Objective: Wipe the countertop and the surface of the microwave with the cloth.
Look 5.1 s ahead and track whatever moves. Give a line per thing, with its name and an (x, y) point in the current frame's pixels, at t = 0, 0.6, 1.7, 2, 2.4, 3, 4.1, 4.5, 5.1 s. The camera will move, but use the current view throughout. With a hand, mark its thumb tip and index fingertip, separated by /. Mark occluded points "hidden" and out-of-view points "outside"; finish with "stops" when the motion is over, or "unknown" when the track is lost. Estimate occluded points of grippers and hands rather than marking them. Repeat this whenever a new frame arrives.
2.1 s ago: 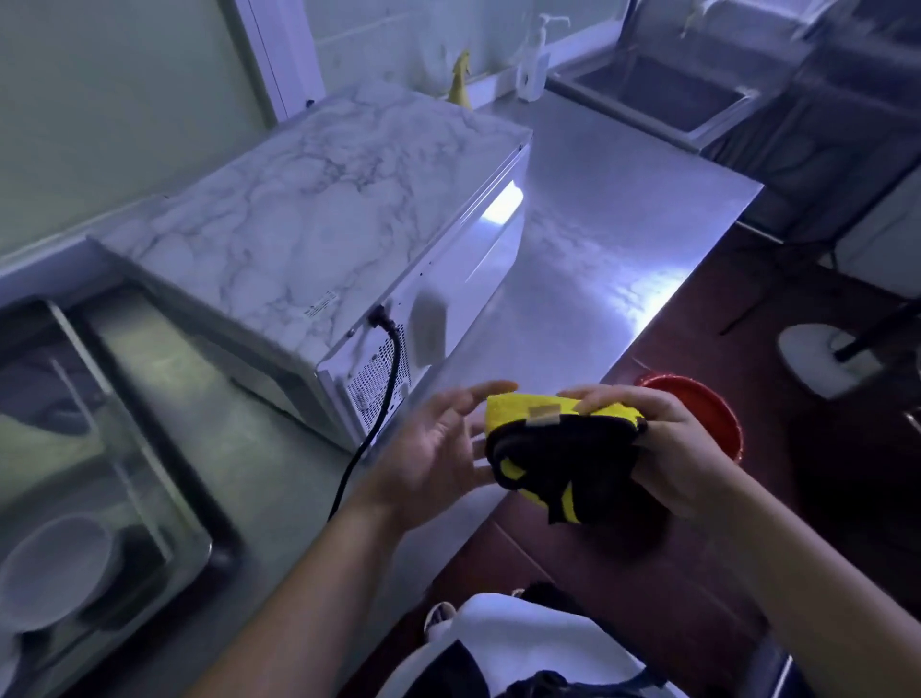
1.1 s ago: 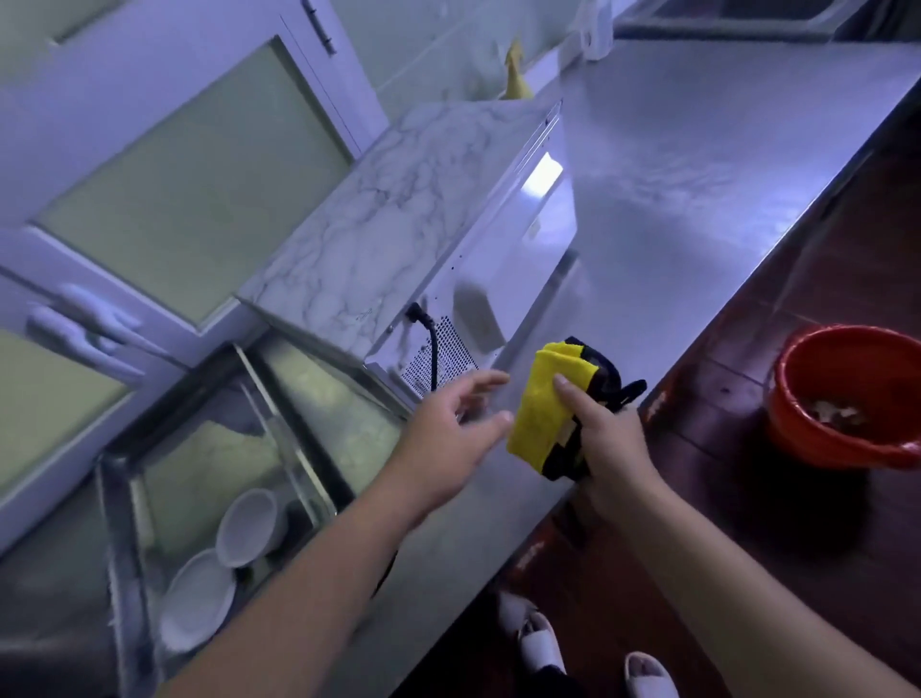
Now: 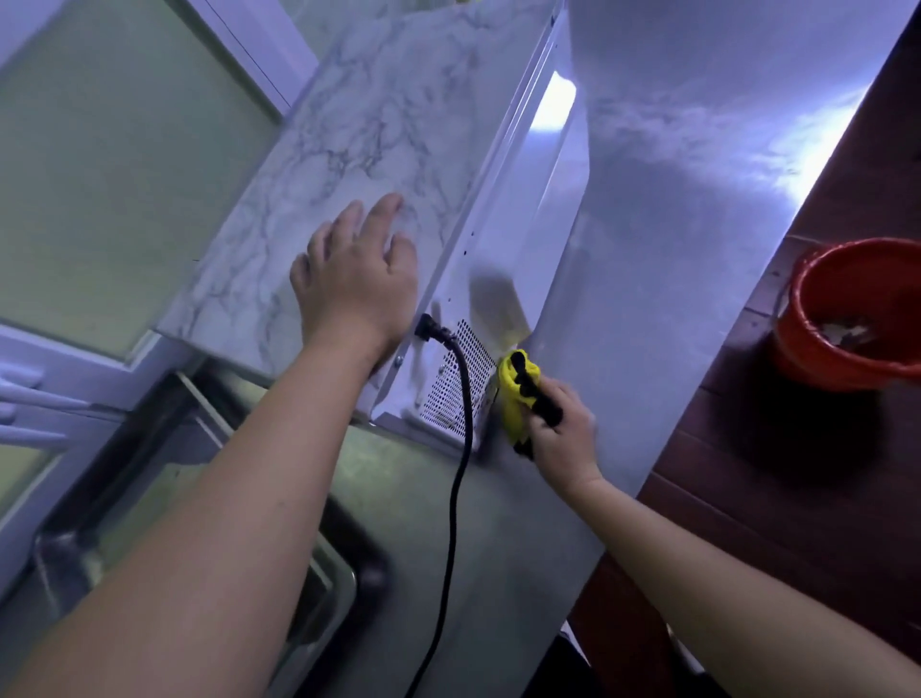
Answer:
yellow and black cloth: (521, 399) (531, 368) (501, 369) (521, 392) (477, 352) (524, 397) (512, 396) (472, 398) (507, 419)
right hand: (532, 413)/(523, 377) (528, 350)/(527, 339) (495, 389)/(504, 358) (524, 389)/(521, 358) (477, 358)/(484, 331) (521, 391)/(518, 372) (515, 406)/(514, 386) (469, 395)/(463, 348) (508, 406)/(505, 380)

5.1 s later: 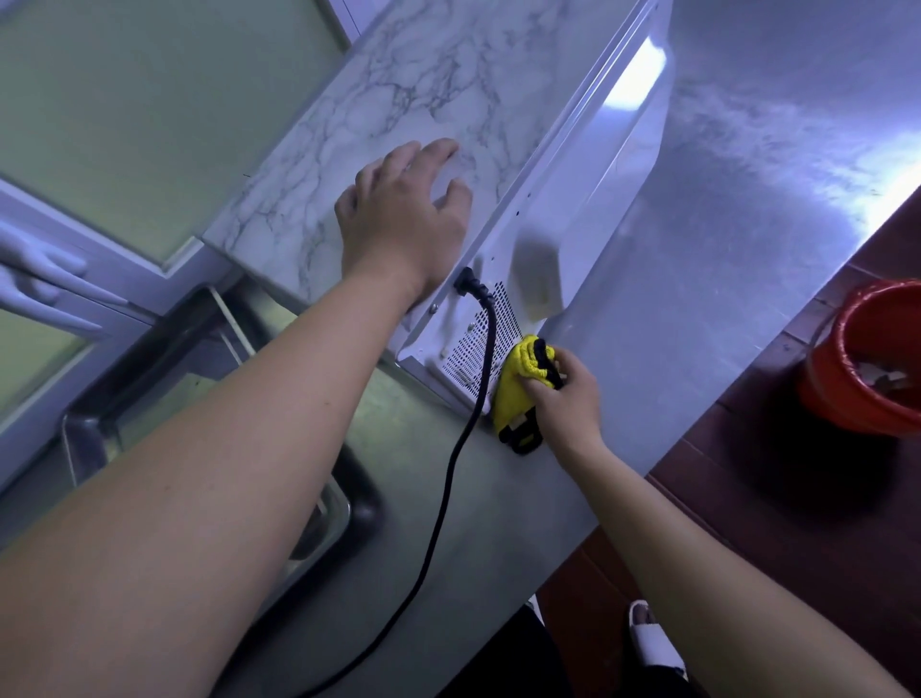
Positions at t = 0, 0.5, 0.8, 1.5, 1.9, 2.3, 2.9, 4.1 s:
yellow and black cloth: (522, 391) (446, 393) (474, 415) (559, 340) (503, 424) (676, 501) (754, 344) (674, 156)
left hand: (452, 180)/(452, 143) (450, 179)/(450, 142) (451, 180)/(449, 142) (452, 178)/(448, 142) (451, 181)/(448, 143) (435, 187)/(443, 150) (563, 161)/(541, 96) (599, 86)/(583, 27)
right hand: (526, 379)/(528, 353) (451, 386)/(447, 352) (480, 417)/(482, 383) (570, 335)/(570, 312) (498, 405)/(494, 389) (671, 460)/(667, 442) (748, 320)/(749, 293) (663, 182)/(655, 143)

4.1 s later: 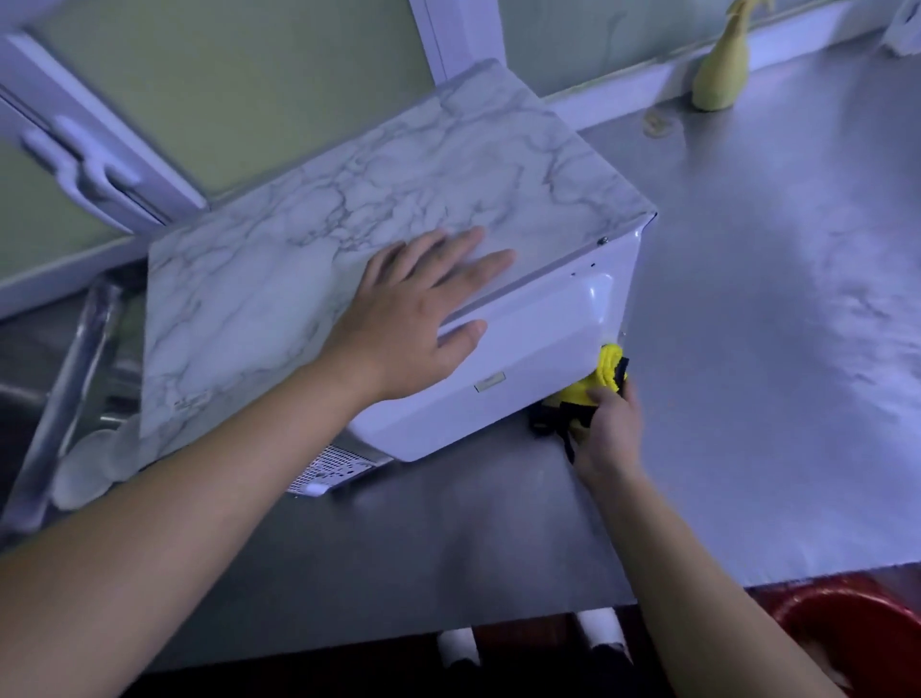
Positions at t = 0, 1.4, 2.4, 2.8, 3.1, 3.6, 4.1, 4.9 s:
yellow and black cloth: (587, 389) (763, 395) (766, 428) stops
marble-topped microwave: (396, 281) (396, 281) (387, 297) (392, 296) (418, 308) (446, 377) (386, 384) (358, 339)
left hand: (475, 318)/(498, 250) (460, 280)/(474, 258) (358, 336)/(346, 372) (341, 312)/(336, 378) (345, 334)/(342, 361) (271, 349)/(313, 364) (187, 296)/(222, 322) (188, 476)/(189, 425)
right hand: (584, 396)/(594, 357) (782, 421)/(760, 399) (399, 123)/(426, 112) (397, 117)/(431, 111) (448, 128)/(479, 120) (540, 274)/(585, 208) (401, 438)/(462, 369) (431, 423)/(416, 385)

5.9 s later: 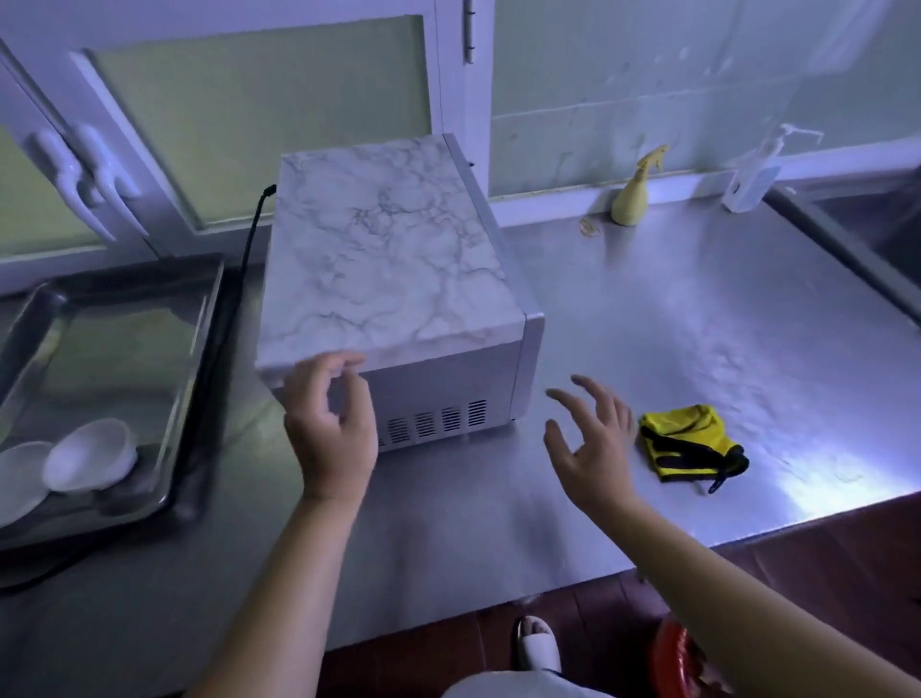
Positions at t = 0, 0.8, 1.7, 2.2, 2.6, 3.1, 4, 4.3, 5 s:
yellow and black cloth: (691, 443) (683, 438) (388, 564) (367, 555) (365, 571) (426, 510) (479, 332) (475, 333) (490, 422)
left hand: (346, 378)/(360, 360) (545, 476)/(561, 468) (366, 571)/(410, 462) (370, 507)/(392, 499) (376, 477)/(405, 474) (424, 473)/(461, 462) (440, 289)/(451, 259) stops
right hand: (552, 422)/(550, 398) (703, 453)/(705, 423) (433, 536)/(400, 489) (464, 538)/(453, 492) (442, 541)/(433, 529) (377, 518)/(445, 441) (439, 336)/(488, 304) (485, 318)/(527, 303) (510, 405)/(534, 403)

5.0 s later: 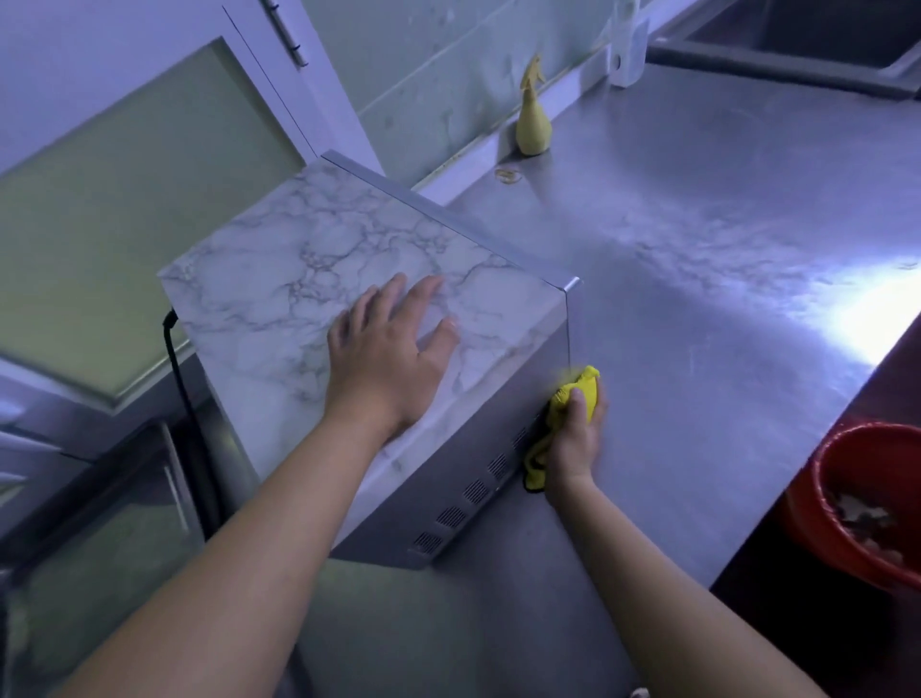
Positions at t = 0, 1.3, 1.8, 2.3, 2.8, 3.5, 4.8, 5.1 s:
yellow and black cloth: (563, 420) (553, 418) (562, 418) (509, 454) (530, 483) (505, 464) (458, 487) (497, 495)
left hand: (448, 321)/(436, 276) (444, 315)/(434, 275) (445, 314)/(434, 276) (446, 310)/(436, 270) (441, 310)/(433, 273) (443, 307)/(437, 271) (359, 389)/(373, 340) (358, 385)/(371, 339)
right hand: (573, 391)/(589, 373) (541, 417)/(574, 388) (556, 422)/(591, 355) (496, 456)/(533, 424) (535, 466)/(558, 420) (498, 462)/(528, 437) (435, 496)/(480, 453) (498, 471)/(515, 447)

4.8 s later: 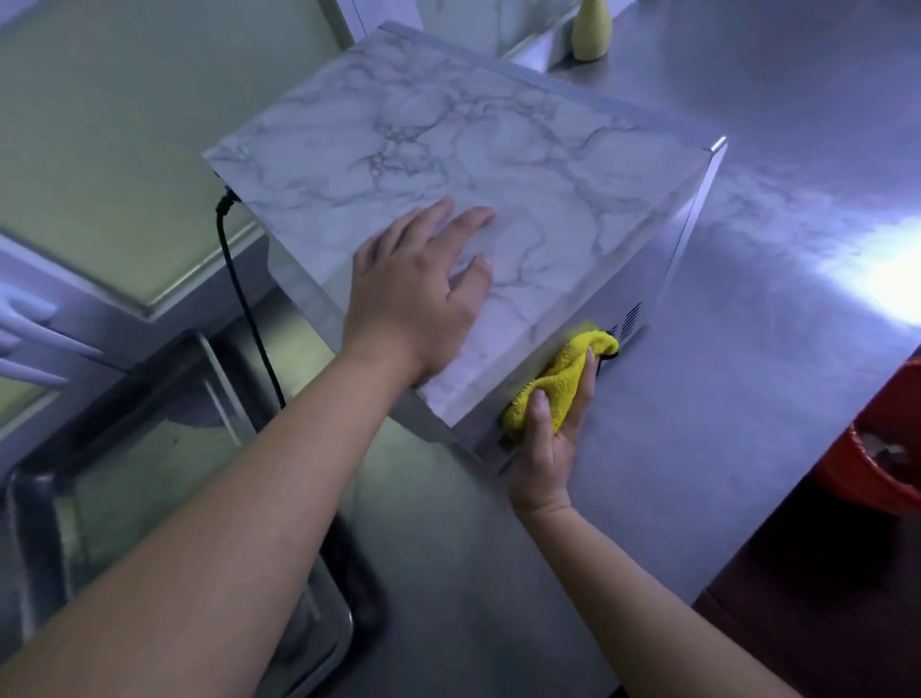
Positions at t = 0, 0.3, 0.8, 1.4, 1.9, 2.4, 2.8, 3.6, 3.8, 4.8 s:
yellow and black cloth: (560, 380) (575, 402) (461, 416) (486, 465) (432, 439) (496, 497) (509, 574) (356, 538) (408, 396) (467, 436)
left hand: (482, 257)/(489, 209) (481, 253)/(487, 208) (447, 254)/(470, 214) (448, 250)/(473, 214) (427, 247)/(450, 217) (428, 250)/(451, 219) (382, 245)/(405, 213) (418, 528)/(349, 476) (450, 447)/(382, 362) (498, 492)/(450, 384)
right hand: (537, 388)/(583, 347) (582, 376)/(595, 355) (438, 412)/(500, 325) (467, 456)/(525, 423) (417, 487)/(415, 383) (496, 525)/(465, 451) (524, 575)/(475, 481) (464, 273)/(429, 269) (451, 304)/(431, 284) (477, 301)/(455, 286)

